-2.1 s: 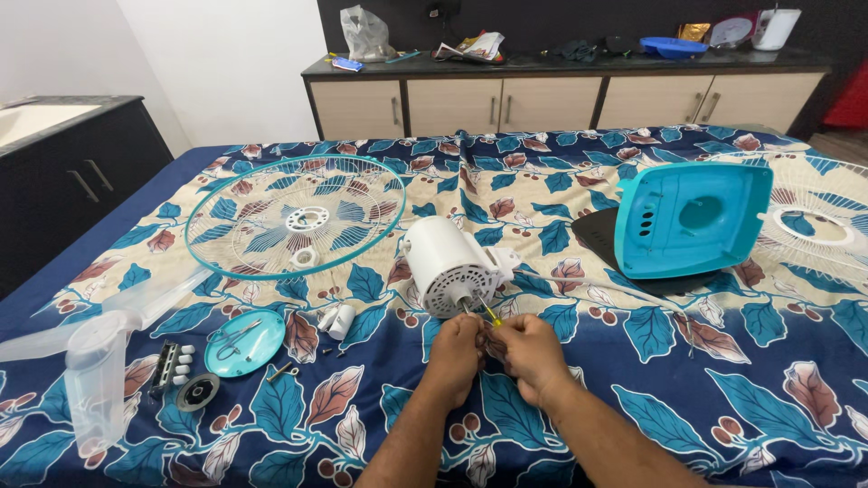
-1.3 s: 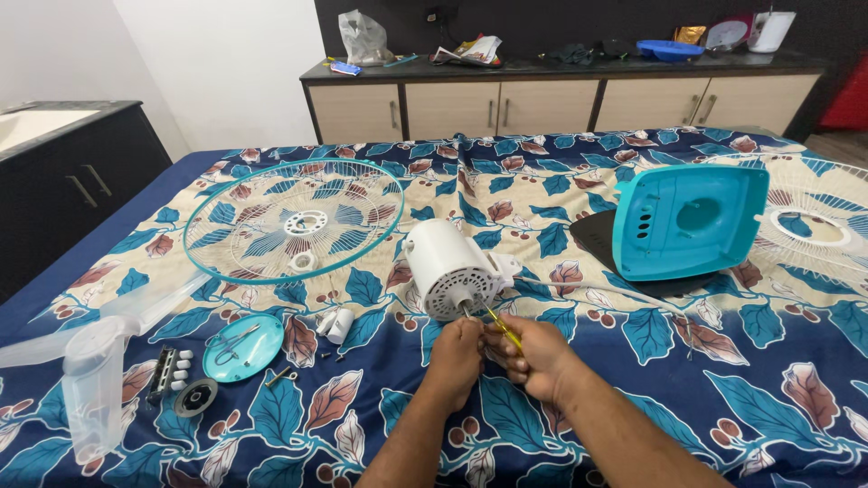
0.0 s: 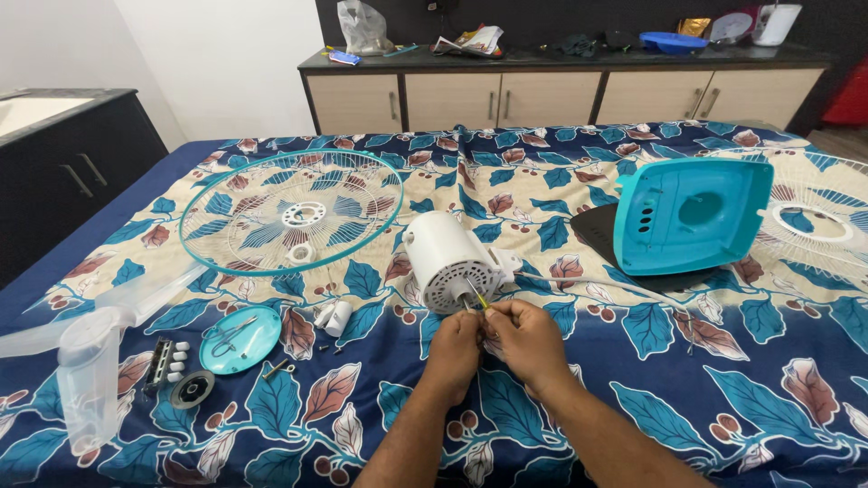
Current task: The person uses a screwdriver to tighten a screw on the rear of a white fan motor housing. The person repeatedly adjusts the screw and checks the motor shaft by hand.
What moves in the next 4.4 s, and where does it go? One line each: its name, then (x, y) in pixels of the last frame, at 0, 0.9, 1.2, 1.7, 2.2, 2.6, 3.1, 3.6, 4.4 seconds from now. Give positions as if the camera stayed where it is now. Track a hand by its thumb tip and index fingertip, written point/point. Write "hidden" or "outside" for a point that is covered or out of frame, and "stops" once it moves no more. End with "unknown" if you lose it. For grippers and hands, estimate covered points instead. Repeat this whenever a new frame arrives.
right hand: (489, 313)/(482, 315) (488, 311)/(481, 315) (484, 311)/(498, 305) (484, 306)/(490, 307) (491, 299)/(491, 308) (491, 301)/(491, 308) (483, 305)/(482, 321) (481, 308)/(481, 325) (476, 312)/(482, 311)

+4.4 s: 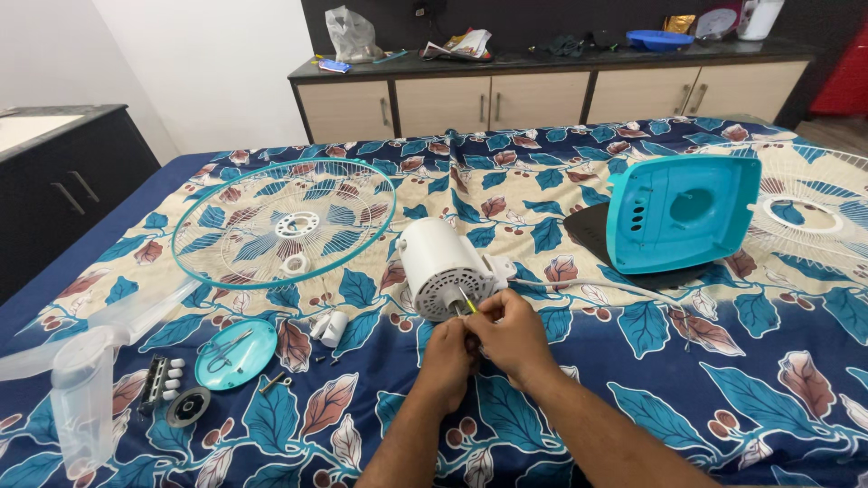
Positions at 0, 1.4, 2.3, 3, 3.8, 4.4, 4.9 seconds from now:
yellow-handled screwdriver: (472, 309) (472, 326) (482, 311) (486, 314) (478, 308) (484, 316) (492, 307)
right hand: (471, 316)/(477, 315) (471, 345)/(481, 334) (471, 319)/(483, 313) (476, 316)/(493, 309) (478, 311)/(489, 315) (489, 303)/(485, 312) (481, 310)/(486, 296)

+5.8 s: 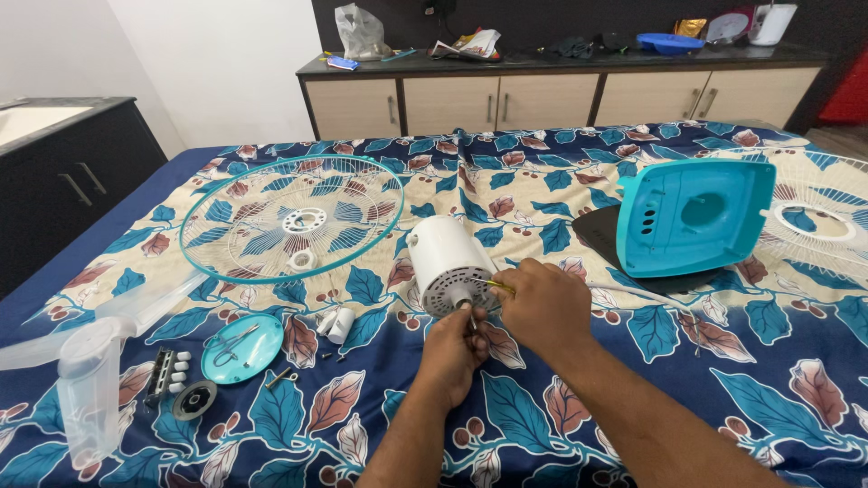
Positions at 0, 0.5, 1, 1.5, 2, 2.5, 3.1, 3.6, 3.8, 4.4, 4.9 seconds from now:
yellow-handled screwdriver: (503, 286) (497, 280) (496, 280) (516, 280) (528, 303) (531, 305) (527, 308) (492, 340) (491, 341) (494, 341) (491, 319)
small metal screw: hidden (474, 280) (476, 280) hidden hidden hidden hidden (390, 346) stops
left hand: (465, 308)/(481, 317) (449, 305)/(484, 304) (447, 306)/(487, 306) (449, 306)/(484, 307) (462, 338)/(476, 331) (485, 336)/(485, 326) (390, 323)/(382, 325) (464, 333)/(472, 324) (470, 337)/(470, 317) (461, 291)/(473, 323) (462, 287)/(462, 314)
right hand: (494, 290)/(497, 280) (497, 279)/(498, 275) (496, 278)/(497, 274) (517, 285)/(523, 280) (523, 305)/(527, 303) (525, 305)/(529, 303) (522, 314)/(525, 305) (488, 338)/(478, 333) (489, 338)/(479, 334) (487, 334)/(476, 333) (487, 319)/(493, 327)

